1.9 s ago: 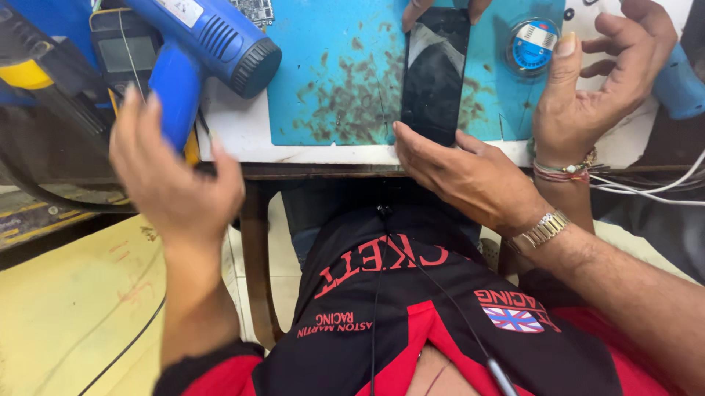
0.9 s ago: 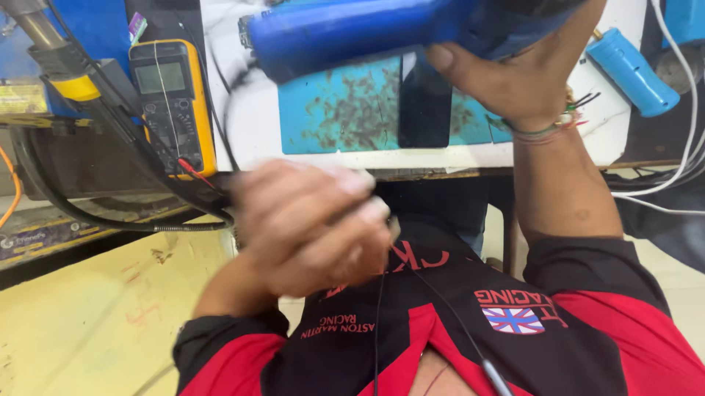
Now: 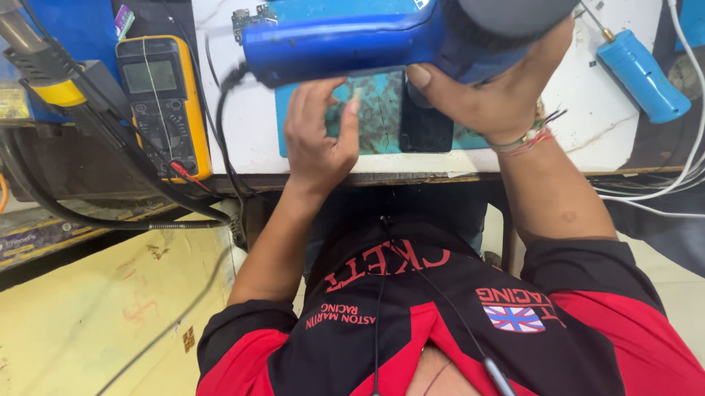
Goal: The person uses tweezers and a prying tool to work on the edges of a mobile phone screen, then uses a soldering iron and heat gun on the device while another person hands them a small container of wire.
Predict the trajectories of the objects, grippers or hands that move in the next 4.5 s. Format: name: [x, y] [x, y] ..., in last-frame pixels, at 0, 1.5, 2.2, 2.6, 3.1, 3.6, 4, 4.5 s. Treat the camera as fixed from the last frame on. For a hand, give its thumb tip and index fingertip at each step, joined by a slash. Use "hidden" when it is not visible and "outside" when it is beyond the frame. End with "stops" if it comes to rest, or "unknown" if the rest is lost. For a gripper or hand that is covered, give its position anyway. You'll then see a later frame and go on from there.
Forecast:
blue heat gun: [435, 33] [406, 125] [450, 114] [479, 113] [510, 73] [470, 34] [508, 76] [482, 40]
left hand: [350, 103]/[340, 78] [361, 101]/[356, 82] [362, 98]/[358, 82] [365, 99]/[360, 85] [363, 108]/[358, 94] stops
right hand: [420, 83]/[543, 1] [385, 148]/[456, 35] [425, 140]/[493, 21] [451, 158]/[519, 37] [471, 114]/[563, 14] [450, 81]/outside [477, 118]/[550, 0] [464, 78]/outside

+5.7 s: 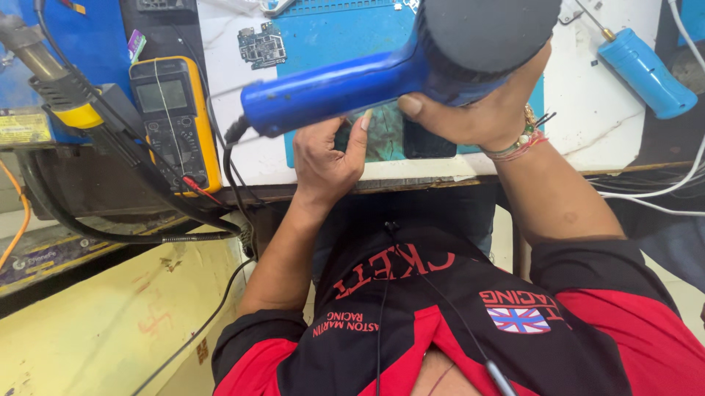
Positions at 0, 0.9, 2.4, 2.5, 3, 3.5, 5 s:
blue heat gun: [424, 64] [415, 135] [512, 71] [484, 31] [454, 29] [472, 56] [383, 118]
left hand: [364, 117]/[362, 106] [363, 112]/[357, 98] [364, 119]/[362, 103] [364, 116]/[362, 102] [363, 114]/[361, 102] [364, 117]/[361, 107] [338, 188]/[308, 95]
right hand: [413, 101]/[501, 5] [398, 171]/[425, 79] [476, 109]/[561, 17] [463, 79]/[554, 0] [446, 69]/outside [459, 97]/[580, 11] [378, 158]/[426, 51]

